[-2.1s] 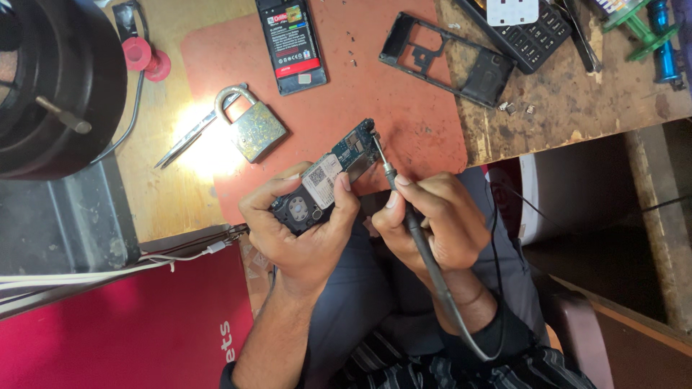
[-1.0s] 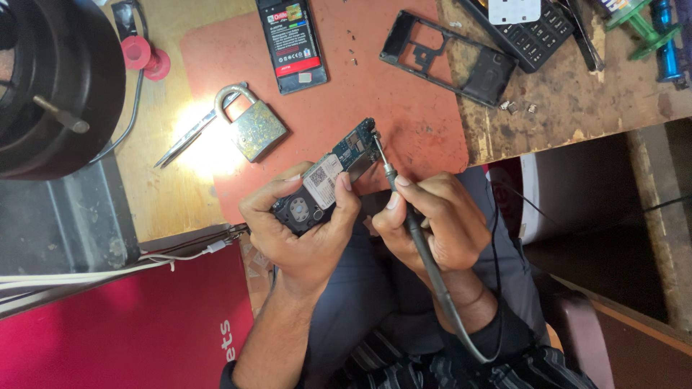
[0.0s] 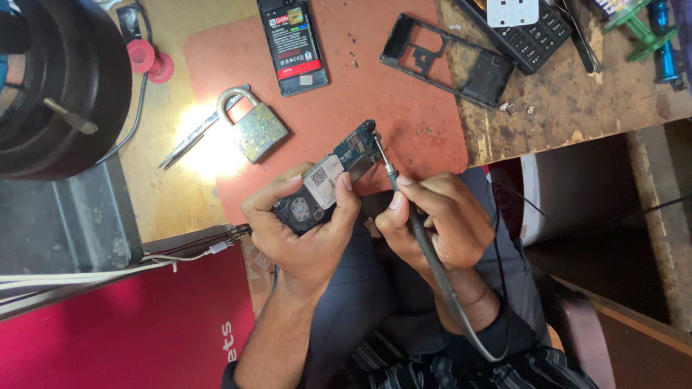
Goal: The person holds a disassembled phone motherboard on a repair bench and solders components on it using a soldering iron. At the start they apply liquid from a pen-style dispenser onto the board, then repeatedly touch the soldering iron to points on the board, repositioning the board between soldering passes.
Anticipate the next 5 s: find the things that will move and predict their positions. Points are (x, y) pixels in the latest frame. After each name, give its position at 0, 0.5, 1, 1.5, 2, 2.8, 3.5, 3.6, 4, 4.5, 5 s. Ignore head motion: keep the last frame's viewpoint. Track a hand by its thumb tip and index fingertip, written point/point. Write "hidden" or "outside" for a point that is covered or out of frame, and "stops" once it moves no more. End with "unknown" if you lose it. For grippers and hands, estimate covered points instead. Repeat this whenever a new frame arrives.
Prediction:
blue phone motherboard with white label: (325, 177) (325, 177) (330, 159) (332, 152) stops
black-handled soldering iron: (424, 241) (425, 241) (437, 225) (419, 215) (418, 213) stops
left hand: (345, 177)/(292, 181) (347, 177)/(293, 180) (334, 172)/(298, 171) (333, 167)/(306, 142) stops
right hand: (398, 188)/(406, 178) (401, 188)/(407, 178) (415, 185)/(423, 170) (397, 177)/(406, 163) (397, 175)/(403, 157) (399, 173)/(405, 156) (393, 173)/(403, 156) stops

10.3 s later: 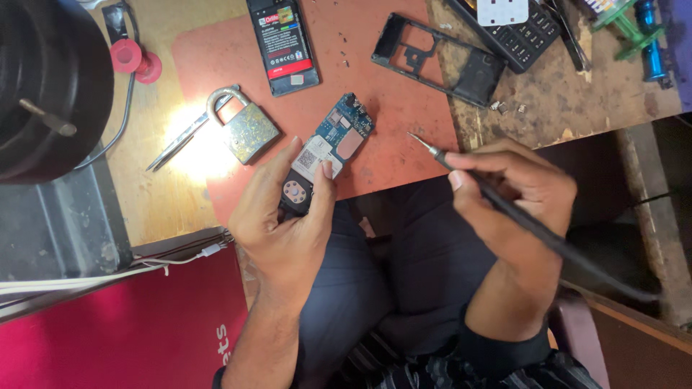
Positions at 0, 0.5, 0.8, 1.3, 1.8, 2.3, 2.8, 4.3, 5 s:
black-handled soldering iron: (519, 215) (550, 190) (575, 186) (618, 178) (610, 178) (437, 207) (415, 214) (409, 215) (409, 215)
right hand: (456, 174)/(456, 153) (503, 150)/(488, 141) (560, 150)/(547, 141) (632, 149)/(634, 140) (647, 149)/(648, 136) (428, 185)/(436, 159) (396, 189)/(404, 168) (390, 189)/(395, 169) (391, 186)/(397, 167)

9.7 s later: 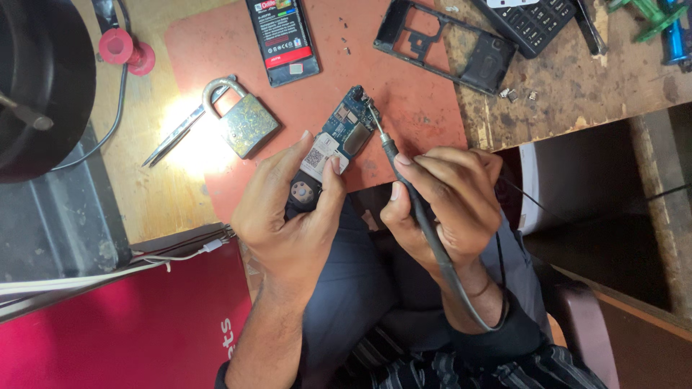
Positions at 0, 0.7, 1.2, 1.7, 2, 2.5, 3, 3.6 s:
blue phone motherboard with white label: (330, 147) (329, 147) (336, 155) (445, 229) (454, 263) (455, 271) (417, 215) (339, 168)
black-handled soldering iron: (417, 207) (418, 207) (473, 196) (534, 196) (542, 214) (541, 218) (528, 201) (430, 220)
left hand: (330, 162)/(304, 134) (330, 163)/(302, 133) (334, 175)/(310, 152) (428, 256)/(416, 224) (441, 289)/(425, 260) (443, 294)/(429, 269) (401, 243)/(390, 222) (342, 181)/(325, 148)
right hand: (394, 175)/(400, 154) (396, 175)/(403, 156) (454, 177)/(461, 143) (479, 215)/(523, 181) (489, 240)/(529, 196) (495, 246)/(527, 199) (486, 223)/(514, 179) (402, 189)/(410, 171)

